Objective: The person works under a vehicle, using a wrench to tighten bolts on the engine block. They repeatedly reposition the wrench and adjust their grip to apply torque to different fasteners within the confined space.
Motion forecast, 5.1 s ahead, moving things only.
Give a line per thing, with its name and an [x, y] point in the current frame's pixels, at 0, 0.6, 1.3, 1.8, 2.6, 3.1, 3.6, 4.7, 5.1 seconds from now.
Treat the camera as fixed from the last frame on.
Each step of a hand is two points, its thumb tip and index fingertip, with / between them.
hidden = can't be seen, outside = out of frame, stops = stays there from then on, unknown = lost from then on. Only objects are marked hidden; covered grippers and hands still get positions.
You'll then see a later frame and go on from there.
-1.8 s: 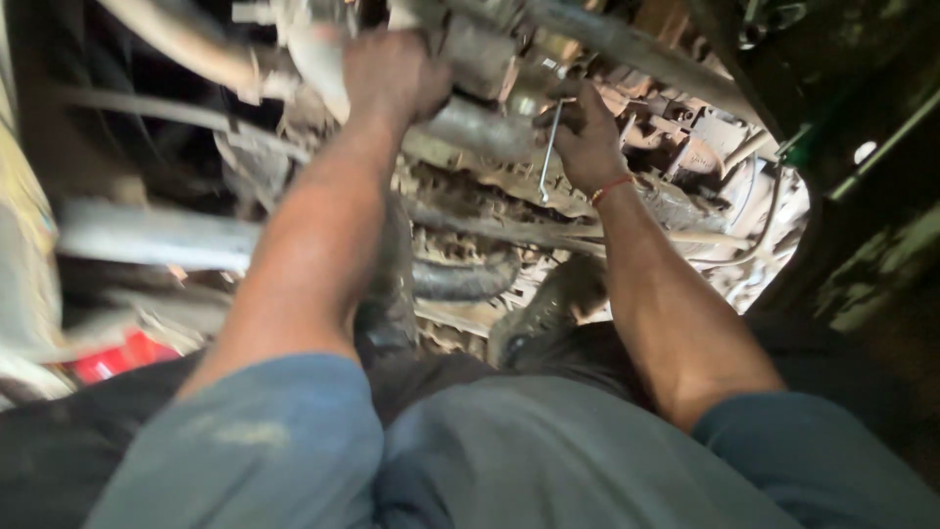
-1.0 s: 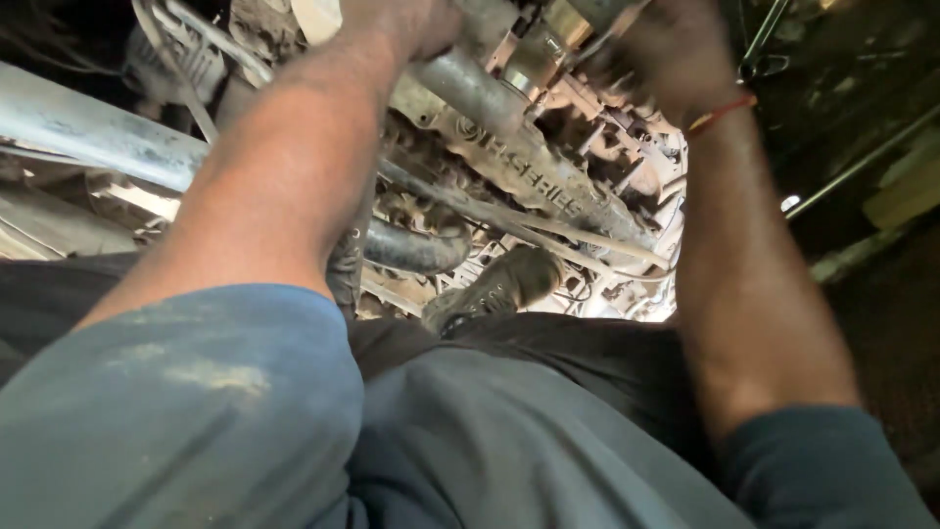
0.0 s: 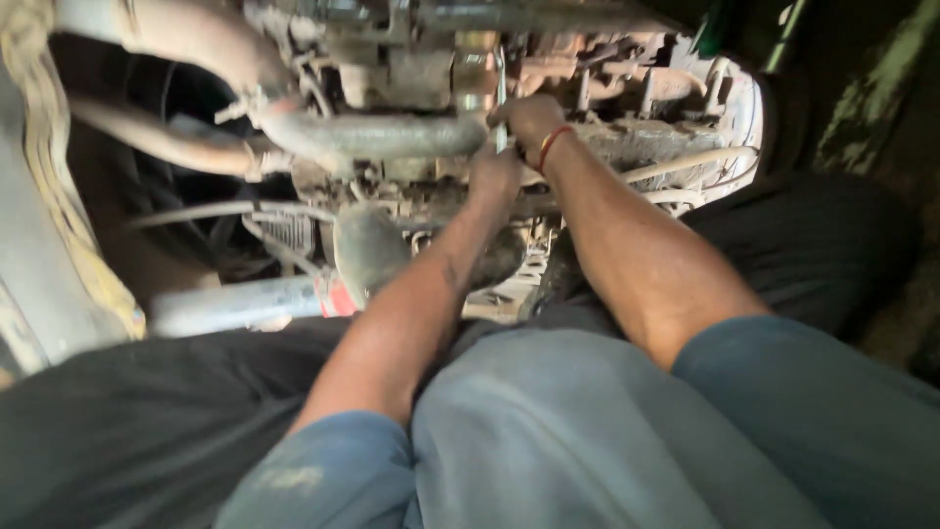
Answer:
silver offset ring wrench: [501, 100] [491, 111] [486, 118] [497, 95] [492, 109] [489, 117] [486, 117] [489, 114] [481, 116]
left hand: [505, 154]/[510, 156] [493, 141]/[502, 162] [493, 155]/[486, 150] [509, 96]/[495, 91] [489, 49]/[490, 21] [491, 181]/[502, 162] [491, 178]/[493, 177] [484, 181]/[489, 172] [492, 180]/[490, 180]
right hand: [494, 109]/[494, 111] [489, 87]/[494, 63] [493, 83]/[490, 79] [491, 93]/[491, 88] [494, 76]/[490, 66] [489, 82]/[483, 67] [492, 84]/[484, 76] [504, 80]/[490, 71] [489, 91]/[480, 74]

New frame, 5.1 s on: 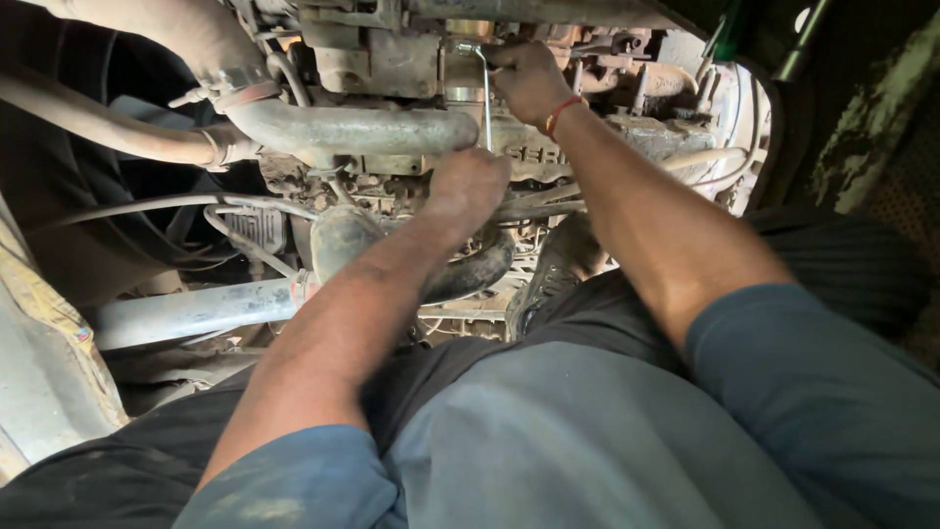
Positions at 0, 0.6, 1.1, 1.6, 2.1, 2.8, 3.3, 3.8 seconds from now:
silver offset ring wrench: [486, 103] [496, 90] [494, 97] [491, 104] [487, 105] [458, 103] [486, 109] [497, 101]
left hand: [496, 173]/[494, 173] [467, 116]/[476, 110] [495, 123]/[513, 109] [493, 185]/[493, 180] [491, 186]/[494, 183] [461, 151]/[439, 170] [495, 189]/[493, 170] [531, 148]/[526, 129]
right hand: [496, 76]/[486, 56] [504, 75]/[489, 55] [525, 68]/[515, 53] [514, 83]/[491, 51] [506, 92]/[490, 59] [493, 96]/[482, 65] [496, 84]/[478, 50] [496, 64]/[493, 46]

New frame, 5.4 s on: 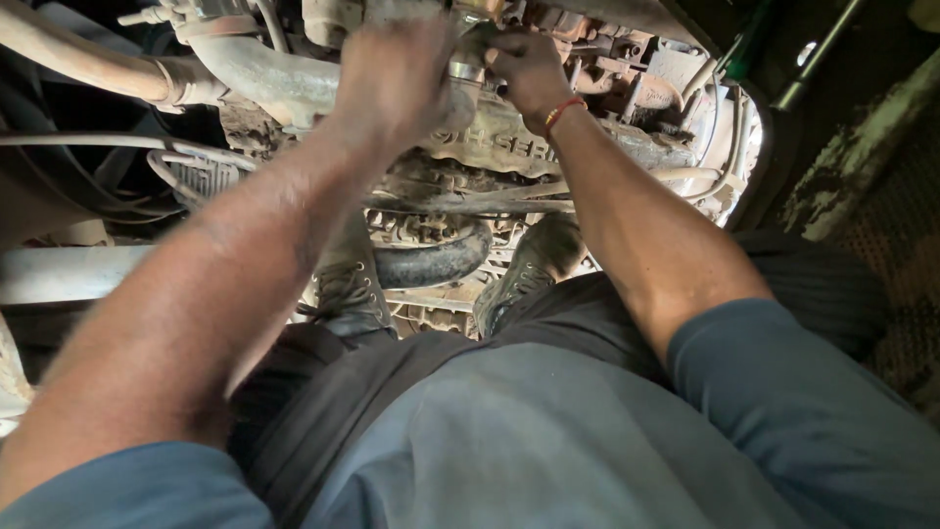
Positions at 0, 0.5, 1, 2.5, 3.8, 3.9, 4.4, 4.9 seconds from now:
silver offset ring wrench: hidden hidden [469, 51] hidden hidden [481, 18] [480, 76] [449, 61]
left hand: [447, 58]/[441, 43] outside [445, 108]/[434, 69] outside outside [474, 18]/[472, 10] [466, 147]/[463, 118] [431, 96]/[414, 82]
right hand: [488, 59]/[481, 39] [499, 52]/[493, 38] [500, 53]/[495, 44] [497, 68]/[489, 45] [503, 29]/[503, 11] [497, 27]/[498, 15] [497, 27]/[498, 14] [489, 63]/[489, 28]

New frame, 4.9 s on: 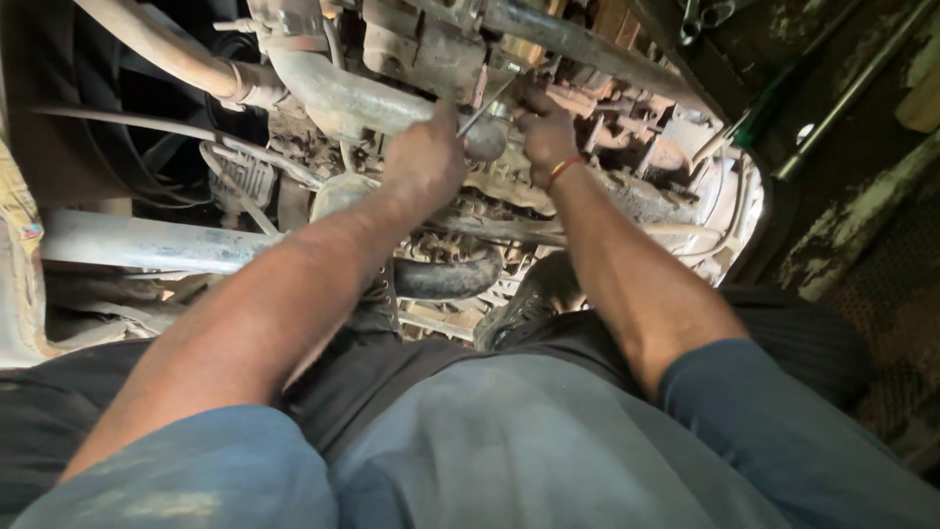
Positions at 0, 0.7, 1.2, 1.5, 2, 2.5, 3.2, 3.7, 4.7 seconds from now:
silver offset ring wrench: [485, 107] hidden hidden hidden hidden [463, 77] [477, 81] [485, 112] [518, 136]
left hand: [463, 135]/[450, 120] [515, 36]/[508, 13] [499, 39]/[488, 14] [501, 35]/[502, 40] [500, 78]/[495, 50] [479, 147]/[476, 119] [468, 120]/[460, 85] [476, 111]/[474, 95] [501, 203]/[525, 174]
right hand: [516, 113]/[520, 82] [518, 111]/[520, 91] [503, 82]/[506, 70] [512, 95]/[525, 51] [515, 72]/[521, 55] [511, 116]/[511, 100] [485, 95]/[499, 93] [529, 112]/[526, 114] [519, 99]/[525, 89]

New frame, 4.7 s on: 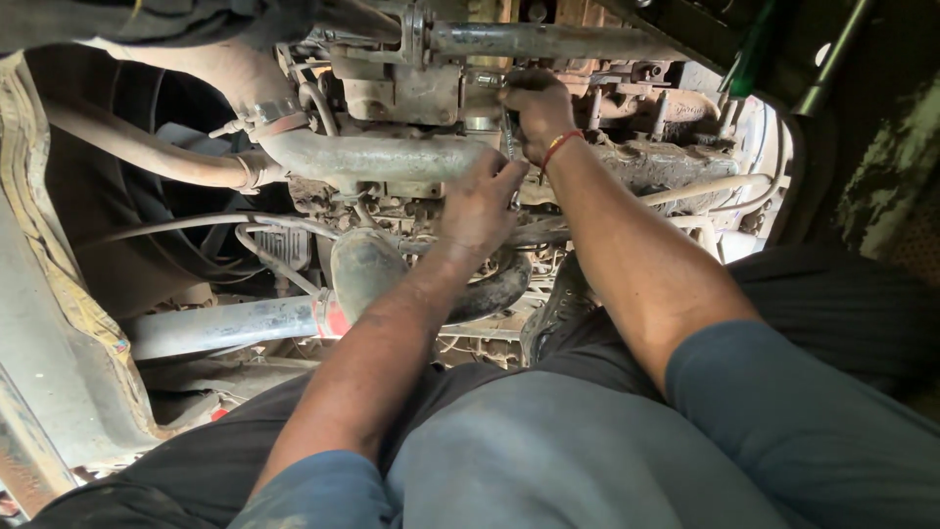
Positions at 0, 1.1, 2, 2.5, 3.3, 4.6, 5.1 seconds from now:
silver offset ring wrench: [507, 129] [471, 99] [470, 80] [470, 70] [484, 127] hidden hidden
left hand: [505, 204]/[519, 169] [453, 149]/[453, 131] [466, 13]/[449, 31] [466, 23]/[463, 45] [484, 172]/[475, 176] [464, 45]/[448, 31] [477, 87]/[457, 75]
right hand: [502, 90]/[505, 77] [498, 97]/[494, 89] [490, 94]/[492, 73] [482, 90]/[487, 70] [504, 85]/[503, 77] [477, 98]/[489, 88] [499, 85]/[495, 74]

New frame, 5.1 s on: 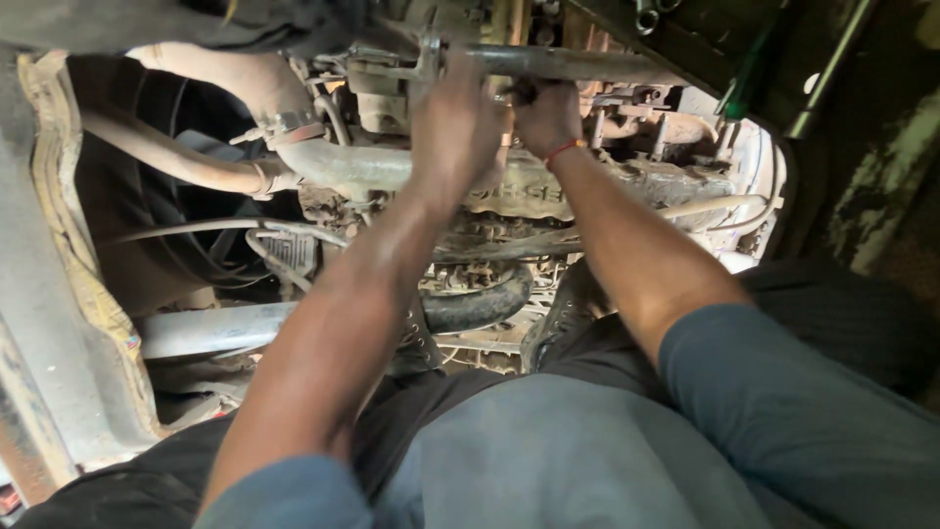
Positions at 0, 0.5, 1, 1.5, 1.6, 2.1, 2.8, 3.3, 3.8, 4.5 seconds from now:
silver offset ring wrench: hidden [496, 124] [487, 139] [481, 115] [480, 113] [482, 79] [489, 124] [481, 125] [480, 109] hidden
left hand: [497, 91]/[479, 79] [477, 169]/[470, 161] [472, 177]/[460, 174] [464, 136]/[451, 145] [465, 124]/[453, 131] [469, 41]/[459, 48] [471, 154]/[461, 158] [464, 150]/[445, 157] [464, 119]/[447, 132] [473, 47]/[457, 52]
right hand: [516, 92]/[514, 82] [520, 101]/[523, 91] [513, 99]/[515, 94] [514, 99]/[512, 94] [516, 97]/[512, 92] [499, 105]/[500, 90] [516, 98]/[514, 84] [512, 116]/[513, 104] [508, 109]/[507, 102] [486, 109]/[494, 96]

